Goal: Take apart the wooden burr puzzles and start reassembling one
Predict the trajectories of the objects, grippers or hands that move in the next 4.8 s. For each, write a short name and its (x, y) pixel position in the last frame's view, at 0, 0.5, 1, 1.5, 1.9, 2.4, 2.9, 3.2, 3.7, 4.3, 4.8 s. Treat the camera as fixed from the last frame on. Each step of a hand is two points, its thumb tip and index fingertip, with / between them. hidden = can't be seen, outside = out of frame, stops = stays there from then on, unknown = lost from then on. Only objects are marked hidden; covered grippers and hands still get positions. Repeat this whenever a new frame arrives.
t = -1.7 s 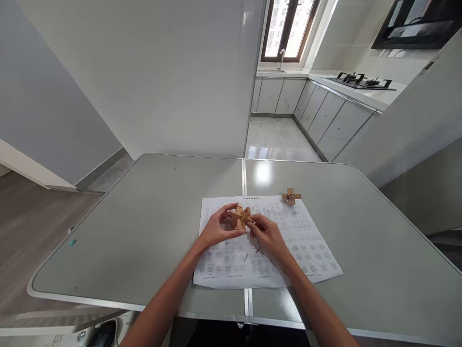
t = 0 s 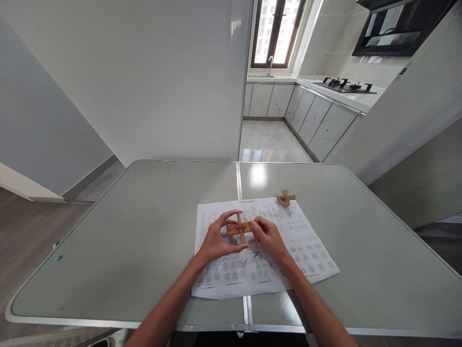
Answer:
brown notched wooden slat: (242, 228) (243, 268) (247, 321) (244, 287) (251, 289) (251, 274) (259, 275) (282, 255) (282, 262) (289, 272) (302, 278)
brown slotted wooden slat: (241, 230) (244, 261) (248, 306) (244, 278) (250, 281) (249, 270) (254, 274) (248, 268) (244, 276) (257, 282) (273, 289)
brown notched wooden slat: (235, 229) (236, 259) (246, 327) (245, 292) (250, 293) (250, 283) (256, 287) (250, 281) (247, 287) (262, 295) (278, 318)
left hand: (247, 248)/(241, 213) (239, 276)/(240, 237) outside/(248, 273) (258, 319)/(247, 259) (261, 320)/(251, 258) (256, 303)/(243, 248) (265, 307)/(249, 250) (257, 293)/(241, 248) (254, 302)/(238, 254) (268, 314)/(253, 258) outside/(270, 272)
right hand: (251, 221)/(257, 233) (259, 255)/(263, 271) (268, 308)/(262, 316) (262, 280)/(257, 273) (264, 283)/(256, 284) (266, 276)/(258, 265) (264, 290)/(258, 273) (284, 275)/(281, 260) (290, 275)/(286, 259) (297, 282)/(289, 266) (294, 295)/(284, 290)

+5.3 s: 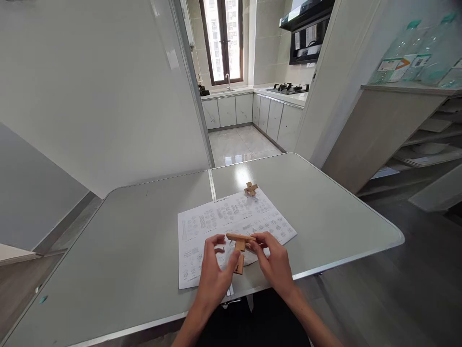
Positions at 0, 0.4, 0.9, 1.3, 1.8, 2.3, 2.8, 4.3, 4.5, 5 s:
brown notched wooden slat: (250, 243) (250, 243) (250, 243) (250, 243) (250, 242) (248, 244) (220, 224) (188, 225) stops
brown slotted wooden slat: (240, 238) (242, 241) (259, 229) (258, 236) (254, 238) (253, 242) (225, 222) (194, 220) stops
brown notched wooden slat: (239, 257) (242, 263) (245, 270) (239, 257) (240, 253) hidden hidden (184, 238) stops
pale wooden burr puzzle: (250, 189) (250, 189) (250, 189) (250, 189) (250, 189) (250, 189) (250, 189) (243, 199) (224, 225) (209, 273)
left hand: (237, 248)/(228, 238) (247, 246)/(245, 263) (249, 253)/(244, 274) (240, 245)/(232, 238) (238, 243)/(229, 233) (261, 259)/(252, 229) (230, 225)/(221, 213) (186, 269)/(183, 257) (184, 270)/(185, 259) (222, 292)/(214, 253)
right hand: (253, 241)/(250, 241) (256, 244)/(253, 242) (268, 231)/(267, 233) (266, 234)/(265, 235) (262, 239)/(258, 238) (262, 240)/(259, 243) (262, 240)/(260, 245) (240, 200)/(241, 204) (228, 224)/(230, 229) (215, 272)/(214, 268)

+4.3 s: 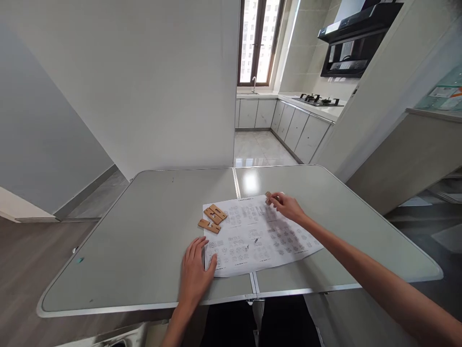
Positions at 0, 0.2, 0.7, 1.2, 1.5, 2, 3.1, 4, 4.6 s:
pale wooden burr puzzle: (273, 199) (258, 218) (255, 259) (260, 262) (264, 265) (272, 265) (243, 259) (263, 243) (271, 241)
left hand: (213, 254)/(209, 242) (216, 254)/(215, 244) (264, 279)/(253, 243) (264, 283)/(254, 249) (267, 276)/(267, 264) (273, 273)/(275, 267) (253, 277)/(242, 250) (260, 256)/(253, 235) (278, 259)/(272, 229)
right hand: (270, 198)/(269, 203) (264, 219)/(262, 224) (265, 258)/(258, 256) (272, 268)/(267, 266) (279, 262)/(267, 262) (271, 296)/(261, 245) (261, 256)/(253, 240) (275, 234)/(278, 243) (280, 234)/(274, 234)

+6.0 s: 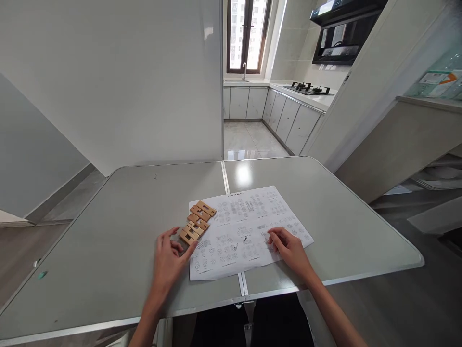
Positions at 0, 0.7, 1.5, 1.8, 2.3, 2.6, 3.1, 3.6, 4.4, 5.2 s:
left hand: (195, 241)/(180, 230) (186, 260)/(181, 269) (188, 256)/(182, 265) (189, 252)/(182, 264) (189, 253)/(183, 264) (189, 255)/(183, 267) (189, 255)/(182, 267) (190, 255)/(182, 267) (191, 255)/(184, 267) (206, 231)/(201, 211)
right hand: (271, 233)/(268, 236) (270, 234)/(267, 237) (264, 237)/(261, 241) (267, 240)/(263, 244) stops

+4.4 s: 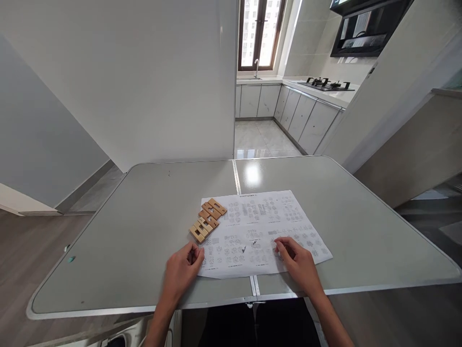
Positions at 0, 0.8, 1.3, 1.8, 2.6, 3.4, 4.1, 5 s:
brown notched wooden slat: (212, 210) (212, 210) (215, 211) (222, 211) (261, 240) stops
brown slotted wooden slat: (217, 206) (217, 206) (218, 206) (225, 207) (269, 232) (268, 231) (277, 226) (271, 225)
brown notched wooden slat: (209, 219) (210, 220) hidden hidden (248, 234) (239, 225) (251, 224) (261, 230)
left hand: (202, 250)/(195, 261) (216, 226)/(212, 207) (215, 218)/(217, 203) (220, 216)/(225, 208) (254, 242)/(255, 217) (241, 231)/(243, 215) (249, 230)/(246, 238) (256, 232)/(257, 242)
right hand: (277, 242)/(274, 245) (278, 242)/(273, 245) (278, 242)/(273, 246) (278, 242)/(273, 245) (280, 239)/(277, 241) (269, 234)/(274, 234) (280, 234)/(277, 236) (276, 240)/(273, 222)

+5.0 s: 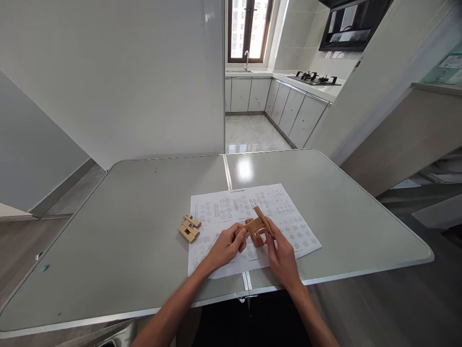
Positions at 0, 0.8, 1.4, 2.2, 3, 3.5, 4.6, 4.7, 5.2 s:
brown notched wooden slat: (258, 240) (258, 240) (258, 240) (258, 240) (258, 240) (258, 240) (258, 240) (258, 240) (250, 233)
brown slotted wooden slat: (263, 222) (263, 222) (262, 223) (257, 224) (250, 226) (249, 226) (251, 227) (247, 224) (238, 214)
brown notched wooden slat: (253, 227) (253, 226) (252, 228) (250, 227) (253, 225) (253, 225) (251, 224) (249, 222) (237, 216)
left hand: (248, 230)/(249, 239) (247, 231)/(249, 239) (247, 231)/(248, 240) (246, 230)/(249, 238) (247, 231)/(251, 237) (247, 231)/(250, 238) (246, 229)/(249, 237) (244, 226)/(247, 235) (235, 219)/(242, 222)
right hand: (268, 236)/(265, 218) (268, 237)/(264, 218) (267, 238)/(264, 220) (264, 240)/(260, 220) (262, 242)/(253, 222) (261, 243)/(252, 223) (255, 243)/(255, 219) (251, 244)/(259, 217) (255, 235)/(254, 233)

